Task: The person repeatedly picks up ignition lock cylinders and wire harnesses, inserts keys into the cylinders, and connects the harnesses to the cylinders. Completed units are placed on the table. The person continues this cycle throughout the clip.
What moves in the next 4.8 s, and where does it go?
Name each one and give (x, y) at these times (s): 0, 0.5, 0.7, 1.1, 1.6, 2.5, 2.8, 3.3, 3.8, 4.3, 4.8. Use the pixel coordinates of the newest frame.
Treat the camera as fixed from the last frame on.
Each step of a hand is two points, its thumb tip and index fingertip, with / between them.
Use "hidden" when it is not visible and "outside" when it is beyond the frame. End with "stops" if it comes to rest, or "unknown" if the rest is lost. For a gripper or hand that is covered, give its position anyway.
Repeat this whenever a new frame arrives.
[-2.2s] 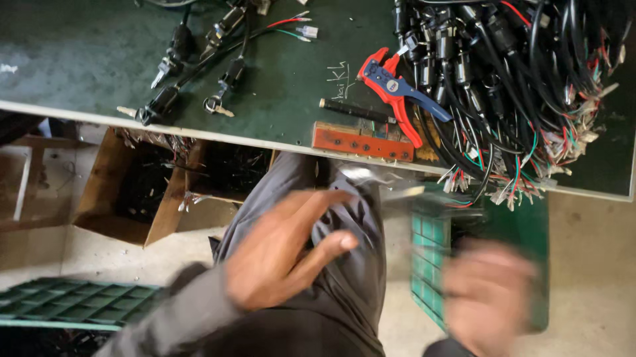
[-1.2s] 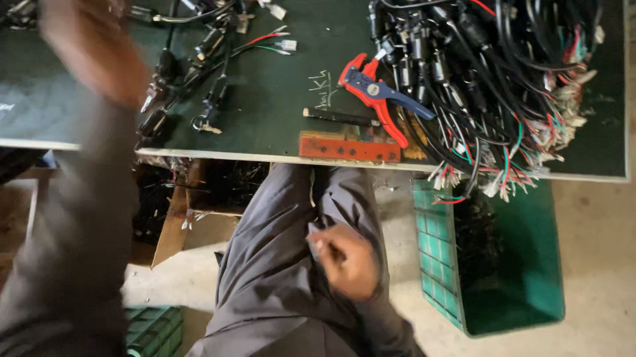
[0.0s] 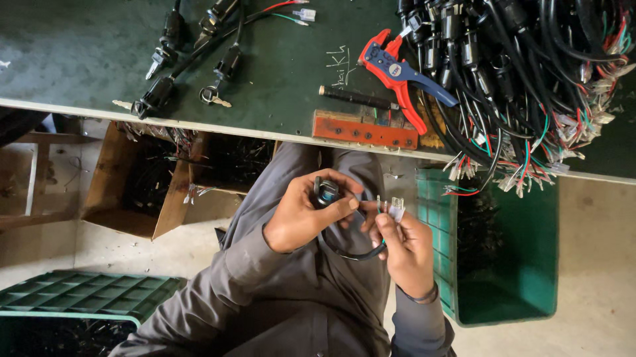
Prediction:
black ignition lock with wire harness: (329, 196) (298, 264) (191, 220) (235, 190) hidden hidden hidden hidden hidden hidden hidden
black ignition lock with wire harness: hidden hidden hidden hidden hidden hidden (359, 239) (328, 204) (320, 206) (317, 189) (327, 167)
left hand: (352, 200)/(353, 192) (284, 277)/(291, 247) (213, 222)/(189, 213) (234, 191)/(241, 192) (183, 140)/(193, 134) unknown
right hand: (381, 218)/(366, 210) (411, 241)/(419, 220) (380, 222)/(387, 198) (369, 223)/(372, 211) (372, 223)/(373, 212) (348, 226)/(347, 218) (420, 208)/(407, 192) (372, 223)/(368, 216) (361, 217)/(361, 213) (366, 169)/(371, 177) (371, 154)/(378, 161)

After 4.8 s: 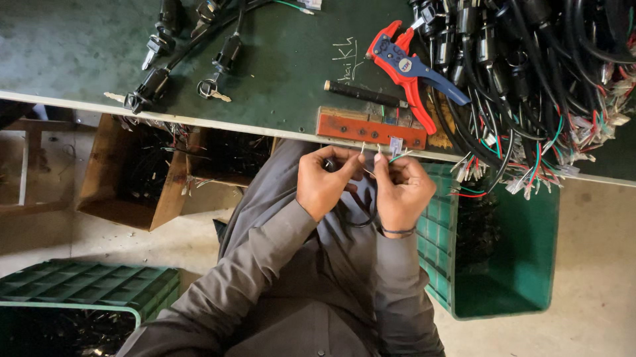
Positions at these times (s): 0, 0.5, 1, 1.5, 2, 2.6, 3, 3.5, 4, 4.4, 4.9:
black ignition lock with wire harness: (333, 169) (356, 193) (351, 187) (344, 191) (341, 190) (342, 177) (338, 169) (347, 176) stops
left hand: (360, 157)/(360, 160) (373, 160)/(378, 167) (377, 166)/(375, 165) (373, 172)/(365, 168) (366, 166)/(367, 168) (363, 160)/(364, 160) (362, 157)/(362, 157) (370, 161)/(373, 172) (372, 158)/(374, 168) stops
right hand: (380, 156)/(386, 163) (395, 157)/(399, 154) (390, 166)/(395, 166) (379, 176)/(375, 170) (374, 178)/(378, 172) (380, 167)/(386, 168) (381, 161)/(388, 164) (387, 159)/(392, 159) (400, 156)/(402, 158) (395, 156)/(392, 166) (398, 160)/(390, 163)

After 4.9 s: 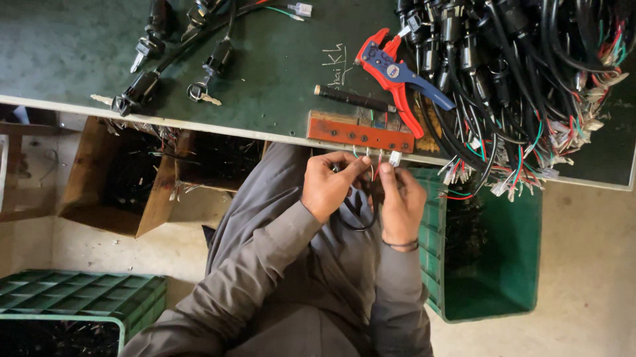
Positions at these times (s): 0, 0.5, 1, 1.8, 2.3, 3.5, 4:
black ignition lock with wire harness: (339, 173) (339, 167) (337, 170) (363, 216) (361, 235) (362, 212) (364, 214)
small black-headed key: hidden hidden hidden (389, 222) (377, 240) (403, 221) (393, 221)
left hand: (366, 158)/(364, 172) (367, 158)/(364, 171) (367, 160)/(361, 161) (370, 238)/(380, 206) (360, 244)/(370, 233) (374, 225)/(389, 206) (376, 227)/(389, 209)
right hand: (389, 161)/(382, 165) (395, 161)/(388, 164) (368, 164)/(361, 170) (383, 229)/(385, 219) (377, 246)/(385, 235) (419, 225)/(422, 218) (394, 225)/(399, 218)

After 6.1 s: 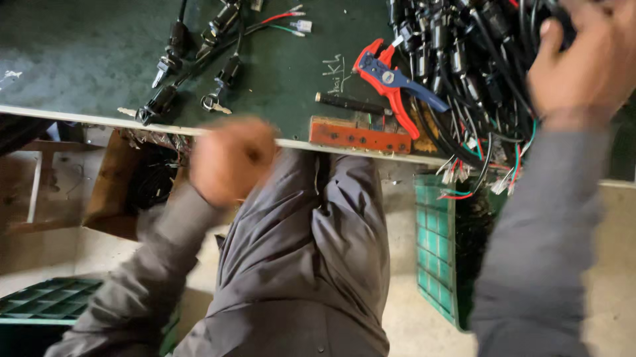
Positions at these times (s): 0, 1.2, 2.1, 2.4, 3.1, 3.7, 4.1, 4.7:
black ignition lock with wire harness: (177, 40) (338, 214) (329, 198) (331, 199) (330, 188) (318, 164) (319, 165) (324, 158)
small black-headed key on ring: (161, 71) hidden (328, 184) (336, 190) (334, 181) (319, 156) (321, 158) (327, 152)
left hand: (269, 153)/(263, 157) (327, 221)/(321, 223) (362, 213)/(361, 196) (367, 212)/(363, 196) (361, 195)/(362, 191) (349, 163)/(348, 167) (348, 163)/(349, 165) (351, 158)/(352, 161)
right hand: (603, 9)/(606, 4) (489, 227)/(458, 202) (388, 214)/(384, 210) (371, 220)/(371, 217) (364, 203)/(365, 201) (359, 165)/(363, 169) (360, 161)/(364, 165) (371, 168)/(382, 155)

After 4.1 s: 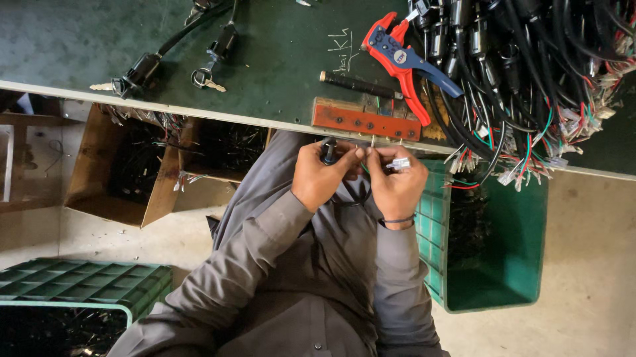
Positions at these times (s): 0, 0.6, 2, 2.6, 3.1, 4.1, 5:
black ignition lock with wire harness: (329, 154) (336, 146) (340, 149) (337, 148) (334, 145) (335, 144) (370, 225)
small black-headed key on ring: (330, 144) (335, 136) (340, 140) (336, 139) (334, 136) (335, 135) (395, 229)
left hand: (360, 151)/(359, 152) (362, 144)/(362, 147) (372, 149)/(367, 156) (370, 149)/(367, 154) (367, 140)/(364, 147) (368, 137)/(364, 142) (372, 246)/(387, 225)
right hand: (372, 149)/(376, 153) (386, 158)/(398, 144) (394, 146)/(397, 142) (396, 145)/(395, 141) (393, 148)/(396, 159) (374, 147)/(361, 147) (389, 233)/(383, 218)

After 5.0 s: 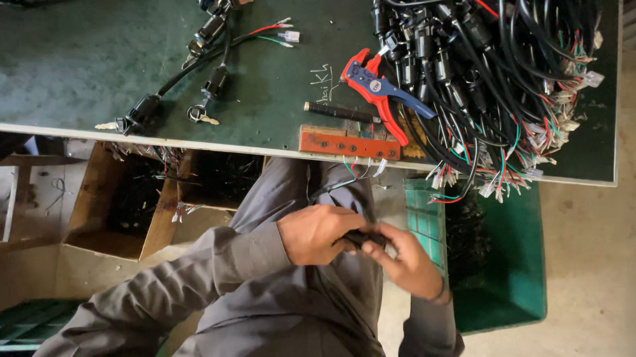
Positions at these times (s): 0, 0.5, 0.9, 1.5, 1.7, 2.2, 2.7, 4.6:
black ignition lock with wire harness: (350, 237) (342, 241) (338, 221) (343, 221) (344, 220) (340, 230) (342, 238) hidden
small black-headed key on ring: (376, 241) (367, 257) (417, 251) (398, 230) (388, 234) (378, 241) (366, 243) hidden
left hand: (350, 254)/(362, 234) (341, 261)/(351, 244) (339, 238)/(354, 216) (347, 236)/(362, 212) (348, 236)/(365, 211) (339, 241)/(364, 223) (339, 247)/(366, 227) (228, 10)/(217, 8)
right hand: (370, 245)/(365, 232) (355, 262)/(361, 250) (403, 260)/(399, 240) (402, 231)/(417, 228) (387, 240)/(395, 232) (380, 248)/(384, 239) (370, 248)/(376, 242) (380, 222)/(374, 214)

